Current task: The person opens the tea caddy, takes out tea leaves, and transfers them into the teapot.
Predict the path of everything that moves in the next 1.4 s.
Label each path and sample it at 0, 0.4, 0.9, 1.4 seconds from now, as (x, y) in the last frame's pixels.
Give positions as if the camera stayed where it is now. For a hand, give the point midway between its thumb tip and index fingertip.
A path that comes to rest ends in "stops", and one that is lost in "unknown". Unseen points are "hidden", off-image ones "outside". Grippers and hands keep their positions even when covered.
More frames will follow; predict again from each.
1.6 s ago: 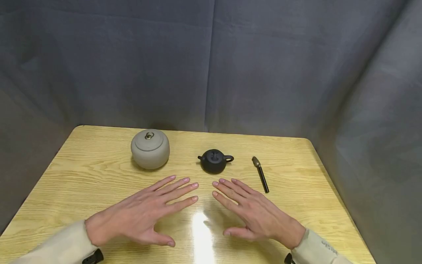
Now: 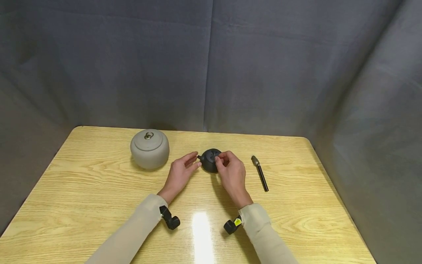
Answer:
small black teapot lid: (212, 155) (212, 155) (213, 152) (224, 141)
right hand: (218, 157) (214, 154) (216, 150) (227, 139)

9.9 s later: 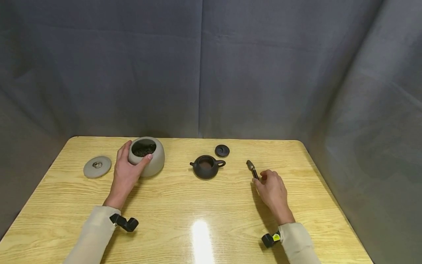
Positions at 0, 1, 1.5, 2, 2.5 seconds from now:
black-handled tea scoop: (256, 176) (264, 169) (257, 162) (237, 156) (200, 148)
right hand: (256, 175) (264, 172) (257, 163) (237, 156) (203, 148)

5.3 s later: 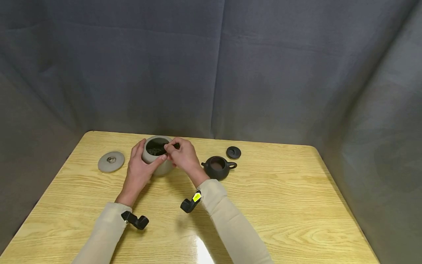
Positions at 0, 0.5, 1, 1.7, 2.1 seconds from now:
black-handled tea scoop: (167, 147) (170, 147) (172, 146) (178, 141) (190, 141)
scoopful of dark tea leaves: hidden (156, 148) (158, 146) (163, 140) (175, 139)
right hand: (169, 147) (177, 144) (179, 142) (186, 138) (197, 138)

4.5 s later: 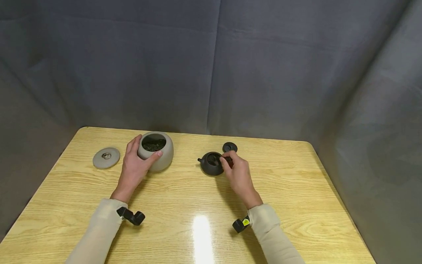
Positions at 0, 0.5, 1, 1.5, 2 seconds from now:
black-handled tea scoop: (222, 158) (221, 157) (221, 155) (213, 148) (185, 139)
right hand: (221, 157) (219, 157) (221, 155) (214, 148) (189, 139)

